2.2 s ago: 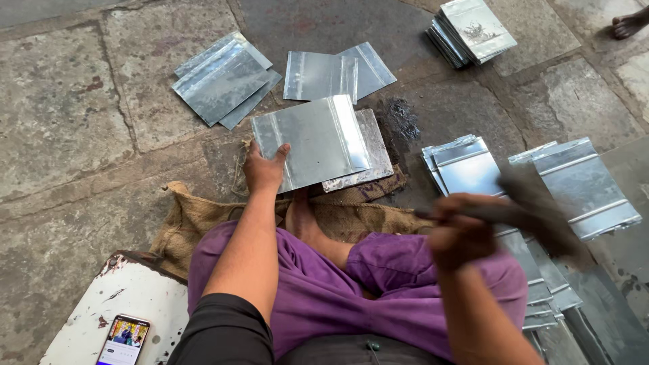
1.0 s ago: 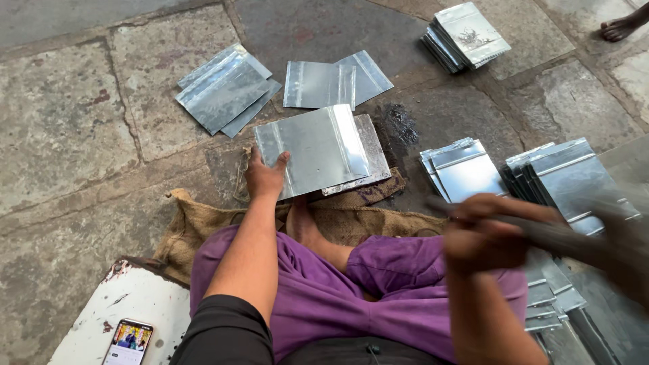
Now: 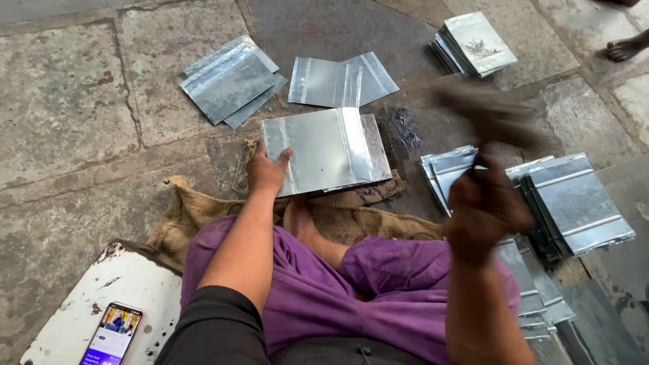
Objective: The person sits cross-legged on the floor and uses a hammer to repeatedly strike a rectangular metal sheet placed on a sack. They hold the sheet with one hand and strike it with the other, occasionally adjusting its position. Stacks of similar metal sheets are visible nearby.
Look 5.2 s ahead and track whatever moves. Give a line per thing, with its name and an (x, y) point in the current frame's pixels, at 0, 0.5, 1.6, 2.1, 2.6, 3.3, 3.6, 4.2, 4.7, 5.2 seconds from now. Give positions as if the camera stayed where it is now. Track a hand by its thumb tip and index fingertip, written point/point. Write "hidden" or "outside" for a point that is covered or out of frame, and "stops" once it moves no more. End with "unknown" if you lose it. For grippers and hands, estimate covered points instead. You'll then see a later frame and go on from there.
hammer: (481, 157) (404, 166) (379, 181) (450, 187) (595, 214) (502, 204) (456, 134) (431, 140) (386, 161) (404, 167)
left hand: (294, 150)/(258, 139) (293, 151)/(261, 139) (289, 152)/(265, 145) (290, 152)/(261, 143) (291, 153)/(268, 147) (289, 155)/(267, 146) (287, 155)/(269, 147) (285, 155)/(269, 147) (293, 158)/(266, 144) (296, 158)/(263, 147)
right hand: (472, 177)/(474, 160) (402, 189)/(408, 176) (388, 191)/(389, 182) (427, 189)/(422, 189) (557, 206)/(554, 186) (438, 189)/(446, 175) (450, 155)/(439, 159) (424, 162)/(431, 145) (382, 183)/(385, 173) (397, 181)/(396, 174)

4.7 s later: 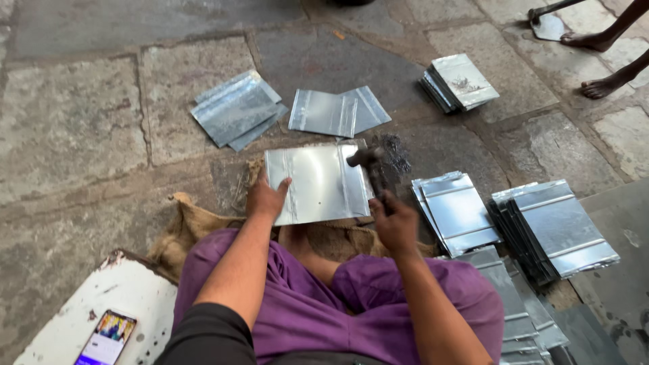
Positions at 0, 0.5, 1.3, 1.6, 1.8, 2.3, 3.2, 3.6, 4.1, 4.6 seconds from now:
hammer: (377, 182) (393, 188) (394, 156) (531, 189) (371, 180) (398, 183) (410, 132) (369, 170) (373, 168) (379, 169)
ridged metal sheet with small dark spot: (317, 184) (319, 185) (319, 189) (319, 190) (319, 188) (321, 192) (323, 192) (321, 194) (323, 197) (319, 189)
right hand: (374, 204)/(377, 195) (387, 200)/(386, 194) (392, 180)/(397, 166) (457, 189)/(466, 168) (368, 197)/(376, 189) (398, 187)/(401, 181) (412, 159)/(407, 151) (371, 184)/(374, 182) (376, 181)/(378, 182) (383, 184)/(380, 186)

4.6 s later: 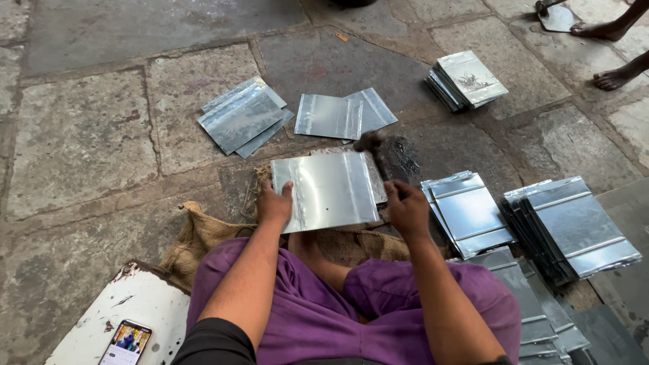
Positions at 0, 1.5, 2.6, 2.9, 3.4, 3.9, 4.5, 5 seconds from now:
hammer: (382, 169) (392, 205) (420, 203) (440, 185) (368, 190) (370, 187) (409, 170) (352, 184)
ridged metal sheet with small dark spot: (324, 192) (303, 182) (325, 184) (315, 179) (319, 188) (322, 192) (356, 190) (359, 190)
left hand: (290, 184)/(270, 184) (271, 179)/(254, 184) (300, 201)/(278, 201) (277, 182)/(269, 186) (292, 187)/(271, 186) (296, 191)/(270, 186) (313, 195)/(299, 181) (314, 196)/(302, 186)
right hand: (387, 184)/(385, 186) (394, 222)/(397, 220) (415, 217)/(412, 230) (434, 213)/(440, 199) (376, 203)/(379, 191) (375, 203)/(380, 194) (404, 194)/(406, 184) (355, 203)/(360, 192)

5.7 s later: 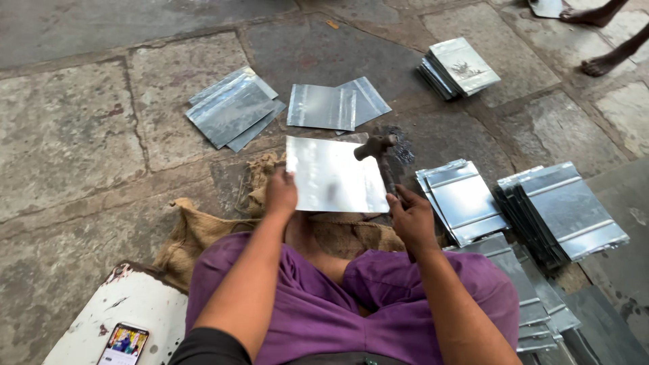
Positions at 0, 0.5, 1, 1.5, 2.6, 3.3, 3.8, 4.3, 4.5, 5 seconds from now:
hammer: (386, 175) (388, 191) (388, 187) (413, 204) stops
ridged metal sheet with small dark spot: (337, 175) (334, 59) (364, 108) stops
ridged metal sheet: hidden (500, 255) (500, 255) (500, 255) (509, 280) (523, 280) (581, 229) (452, 294) (406, 259) (310, 158)
left hand: (292, 172)/(290, 173) (276, 77)/(280, 79) (313, 163)/(308, 161) (306, 179)/(303, 177) (308, 178)/(306, 178) (308, 179)/(305, 178) (328, 180)/(328, 179) (399, 218)/(416, 239) (401, 226)/(410, 231) (266, 165)/(272, 169)
right hand: (387, 196)/(391, 184) (377, 210)/(382, 196) (369, 206)/(387, 182) (494, 180)/(495, 176) (502, 246)/(522, 231) (553, 256)/(562, 253) (628, 214)/outside (501, 230)/(515, 219) (482, 209)/(496, 189) (428, 198)/(437, 178)

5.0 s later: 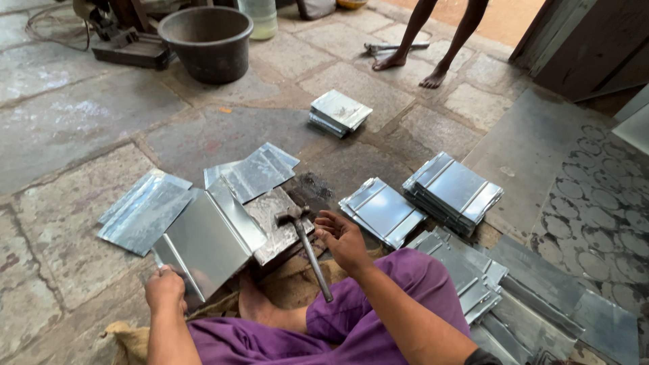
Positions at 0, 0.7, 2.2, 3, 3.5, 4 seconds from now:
hammer: (305, 241) (305, 241) (300, 228) (294, 231) (352, 214) (402, 192)
ridged metal sheet: (208, 239) (208, 260) (196, 258) (199, 256) (201, 257) (205, 259)
left hand: (166, 265)/(175, 267) (165, 280)/(163, 280) (193, 259)/(161, 272) (190, 255)/(154, 270) (195, 256)/(159, 267) (196, 257)/(162, 268)
right hand: (319, 230)/(320, 211) (316, 234)/(319, 226) (296, 245)/(297, 230) (300, 248)/(301, 242) (327, 234)/(322, 223) (398, 211)/(385, 183)

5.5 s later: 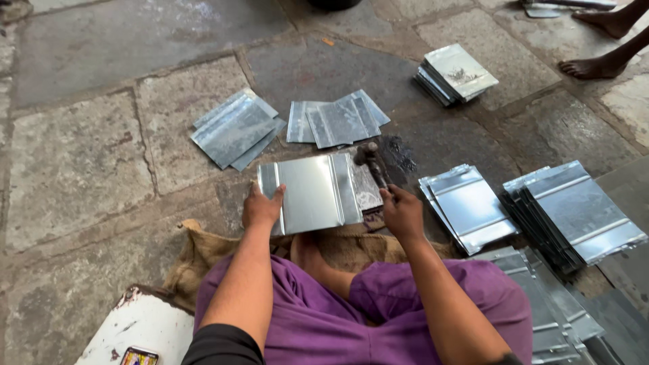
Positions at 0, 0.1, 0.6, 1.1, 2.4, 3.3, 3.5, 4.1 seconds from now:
hammer: (378, 177) (391, 166) (378, 165) (395, 162) (376, 203) (388, 206) (401, 204) (404, 205)
ridged metal sheet: (309, 194) (309, 195) (307, 196) (305, 194) (303, 188) (299, 186) (294, 154) (333, 190)
left hand: (285, 185)/(256, 185) (284, 187)/(254, 185) (283, 189)/(254, 187) (280, 186)/(257, 189) (274, 183)/(252, 189) (250, 181)/(253, 185) (254, 170)/(260, 176) (298, 187)/(281, 184)
right hand: (383, 189)/(389, 185) (395, 186)/(393, 182) (382, 183)/(380, 186) (399, 185)/(395, 179) (381, 216)/(383, 213) (390, 219)/(393, 218) (400, 214)/(403, 218) (397, 216)/(397, 222)

